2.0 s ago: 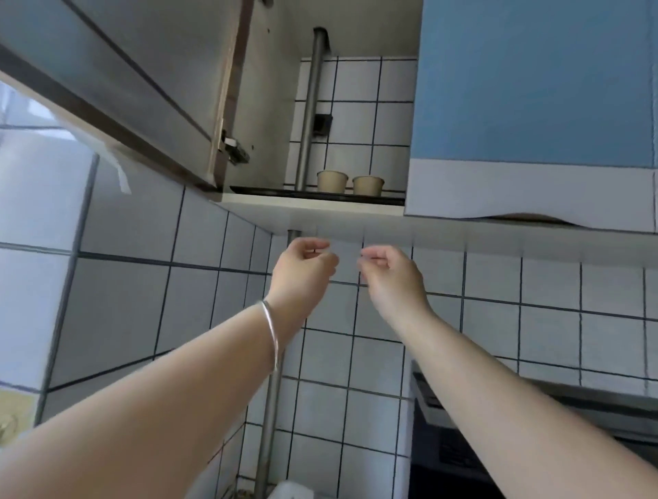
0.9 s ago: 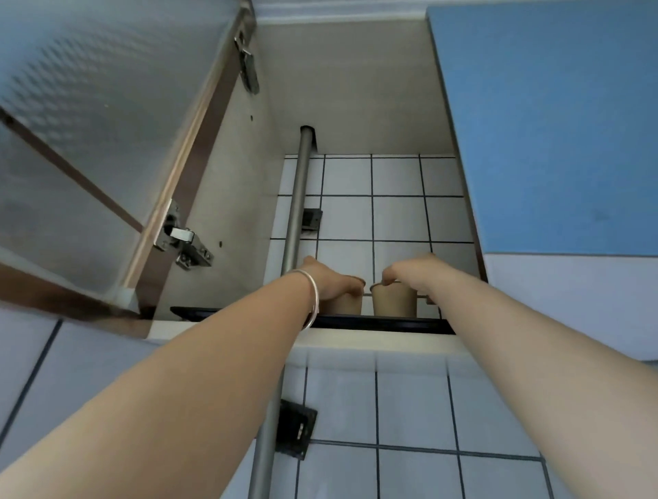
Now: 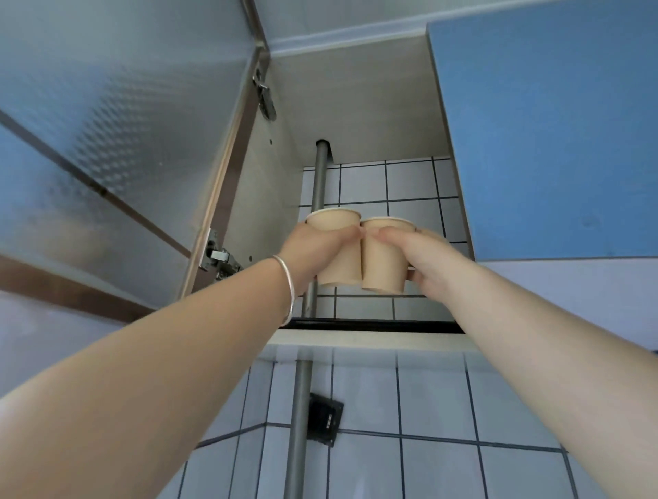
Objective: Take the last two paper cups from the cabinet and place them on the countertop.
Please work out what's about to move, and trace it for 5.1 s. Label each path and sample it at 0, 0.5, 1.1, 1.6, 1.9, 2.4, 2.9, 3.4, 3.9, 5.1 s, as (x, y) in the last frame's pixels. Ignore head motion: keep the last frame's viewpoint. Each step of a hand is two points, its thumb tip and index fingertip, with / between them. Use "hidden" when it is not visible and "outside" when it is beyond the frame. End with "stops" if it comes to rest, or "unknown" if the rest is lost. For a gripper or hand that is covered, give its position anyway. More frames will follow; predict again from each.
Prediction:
brown paper cup: (337, 247) outside hidden hidden hidden hidden hidden hidden hidden hidden
brown paper cup: (386, 255) outside hidden hidden hidden hidden hidden hidden hidden hidden
left hand: (366, 226)/(344, 227) outside/(193, 426) unknown
right hand: (367, 228)/(388, 229) (242, 448)/(247, 448) unknown

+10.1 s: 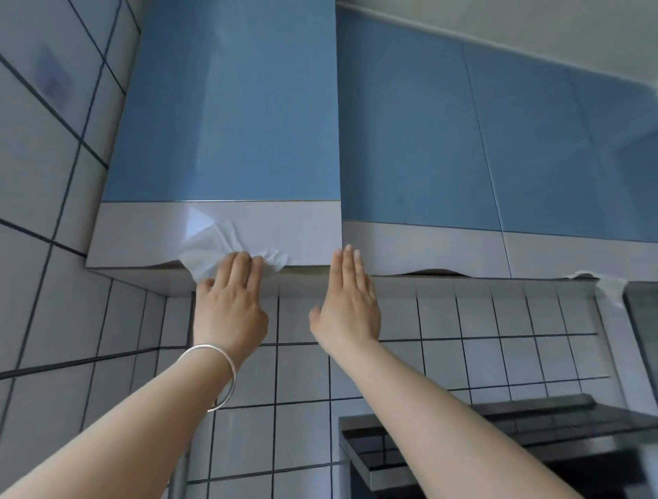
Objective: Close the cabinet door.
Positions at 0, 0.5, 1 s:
blue cabinet door: (228, 134) (231, 153) (232, 170)
right hand: (319, 298)/(343, 243) (319, 306)/(337, 256) (323, 298)/(331, 256)

